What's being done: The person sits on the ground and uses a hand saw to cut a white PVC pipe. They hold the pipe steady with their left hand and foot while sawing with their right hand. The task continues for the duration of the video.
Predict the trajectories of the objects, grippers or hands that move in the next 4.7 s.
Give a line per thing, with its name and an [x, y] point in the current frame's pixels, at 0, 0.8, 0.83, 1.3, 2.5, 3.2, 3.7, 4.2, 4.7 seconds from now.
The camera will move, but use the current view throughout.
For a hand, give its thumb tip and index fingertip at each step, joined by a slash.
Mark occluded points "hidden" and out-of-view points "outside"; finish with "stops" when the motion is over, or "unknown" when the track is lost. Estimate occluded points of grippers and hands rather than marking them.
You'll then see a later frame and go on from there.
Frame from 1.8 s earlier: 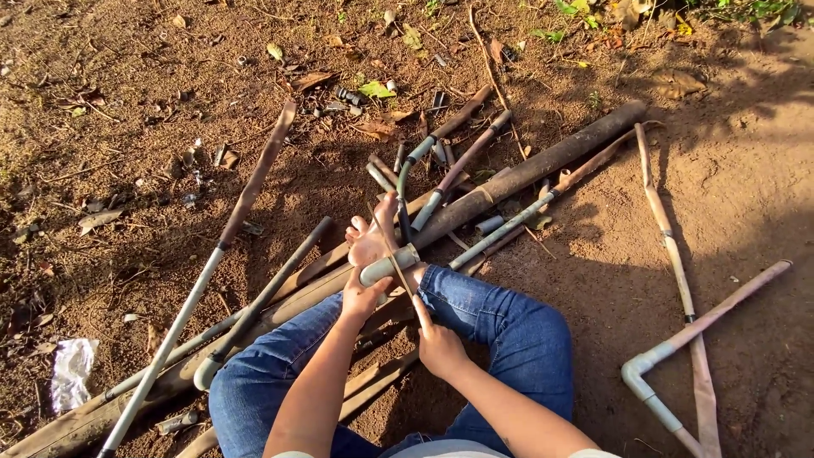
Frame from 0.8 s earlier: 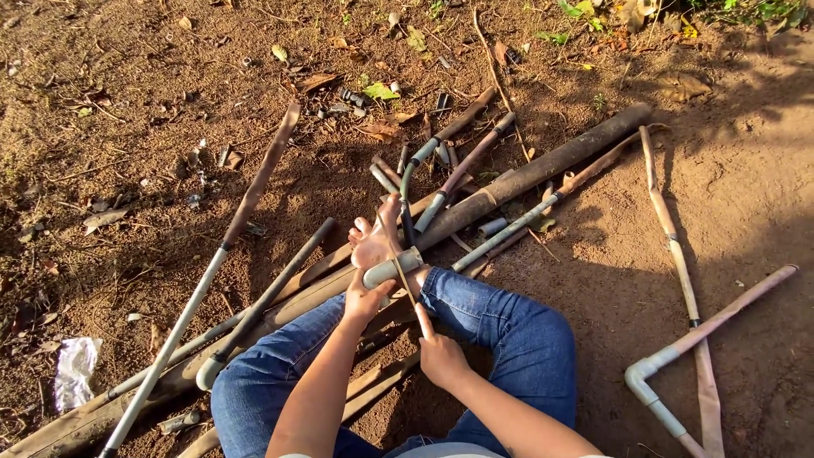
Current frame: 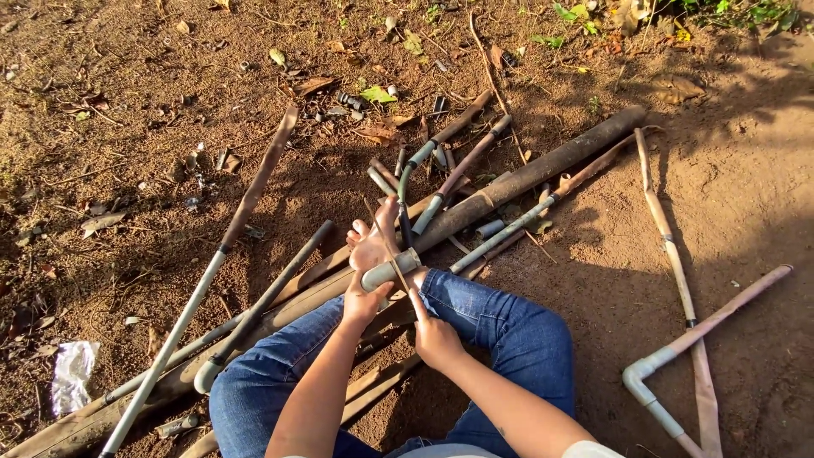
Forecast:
left hand: [399, 283]/[377, 271] [391, 285]/[374, 269] [391, 285]/[374, 269] [393, 287]/[375, 268] [386, 295]/[367, 278] stops
right hand: [419, 323]/[414, 287] [418, 316]/[416, 277] [419, 320]/[418, 281] [418, 313]/[417, 274] [412, 322]/[409, 283] [420, 345]/[417, 305] [414, 339]/[413, 298] [407, 323]/[404, 283] [412, 325]/[407, 285]

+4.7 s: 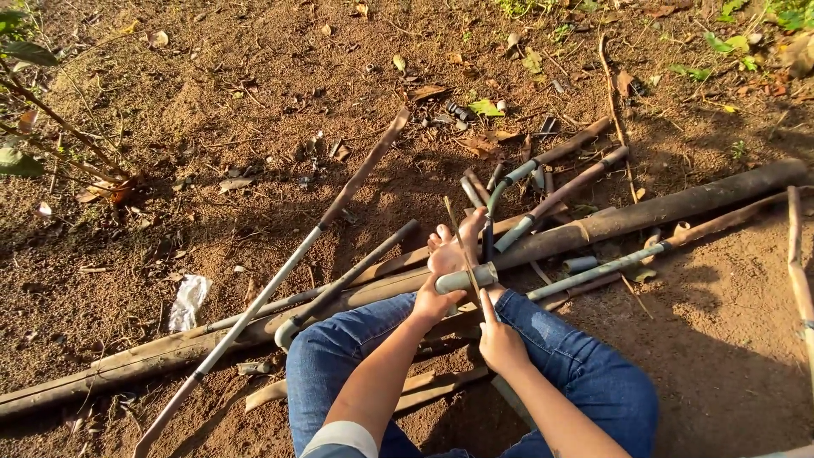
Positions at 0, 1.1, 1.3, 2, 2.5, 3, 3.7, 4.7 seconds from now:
thin hand saw: [467, 260] [475, 284] [471, 265] [475, 278] [474, 273] [479, 273] [485, 285] [481, 273]
right hand: [486, 331]/[489, 290] [491, 361]/[496, 320] [486, 338]/[490, 298] [485, 345]/[483, 360] [477, 339]/[475, 357] [477, 339]/[472, 358] [483, 357]/[480, 375] [483, 345]/[476, 361]

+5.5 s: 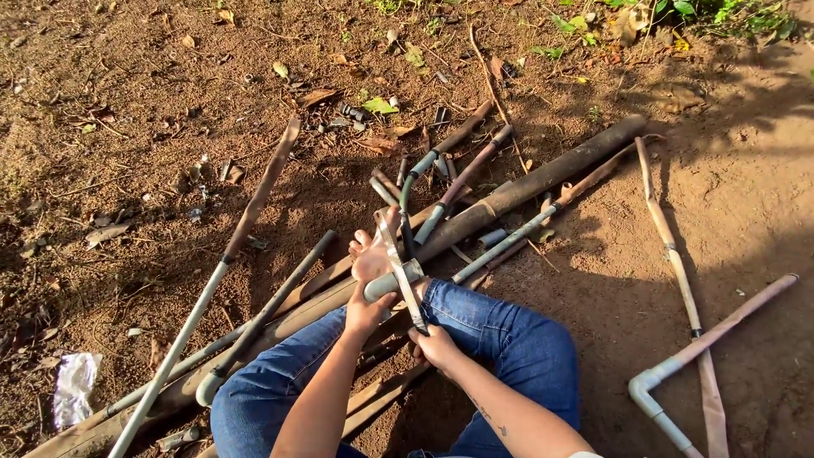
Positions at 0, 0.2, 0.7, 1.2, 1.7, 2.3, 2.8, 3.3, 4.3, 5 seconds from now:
thin hand saw: [401, 275] [399, 274] [398, 274] [404, 285] [409, 296] [422, 301] [414, 291] [419, 306] [412, 324] [411, 325]
right hand: [411, 333]/[412, 340] [409, 330]/[408, 328] [420, 311]/[407, 331] [425, 322]/[412, 349] [430, 327]/[421, 354] [435, 326]/[424, 352] [432, 313]/[424, 342] [434, 334]/[424, 361] [426, 345]/[416, 372] [423, 345]/[414, 372]

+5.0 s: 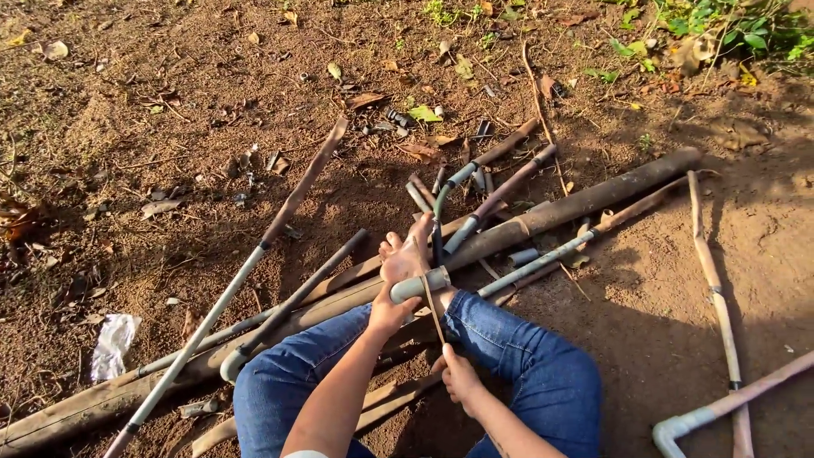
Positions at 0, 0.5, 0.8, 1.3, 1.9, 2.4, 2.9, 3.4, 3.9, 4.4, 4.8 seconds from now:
thin hand saw: [438, 322] [440, 322] [421, 271] [425, 273] [420, 274] [430, 290] [434, 306] [442, 323] [441, 323] [440, 317] [425, 270]
right hand: [448, 343]/[435, 369] [451, 345]/[439, 372] [442, 308]/[431, 337] [444, 311]/[431, 339] [440, 312]/[427, 339] [446, 327]/[433, 354] [449, 338]/[435, 365] [451, 344]/[438, 372] [450, 343]/[437, 370] [449, 337]/[437, 364] [445, 308]/[431, 335]

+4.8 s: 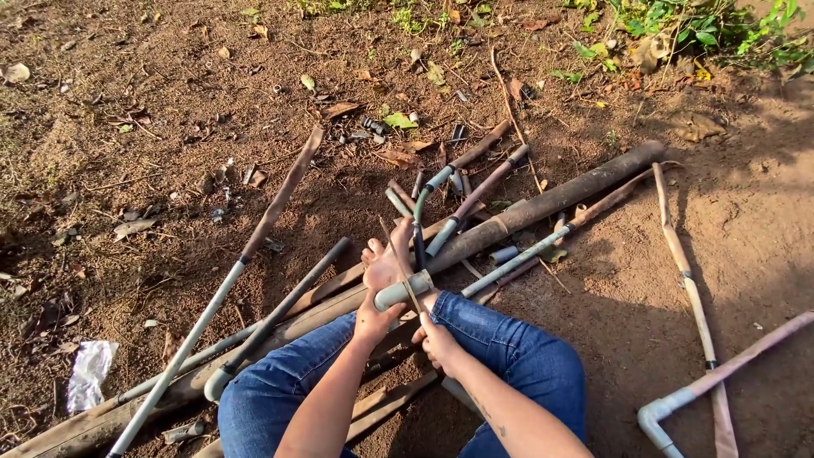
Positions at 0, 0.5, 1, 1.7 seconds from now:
thin hand saw: [406, 279] [404, 285] [413, 295] [407, 282]
right hand: [428, 315]/[416, 344] [428, 322]/[417, 350] [438, 335]/[427, 361] [430, 321]/[422, 346]

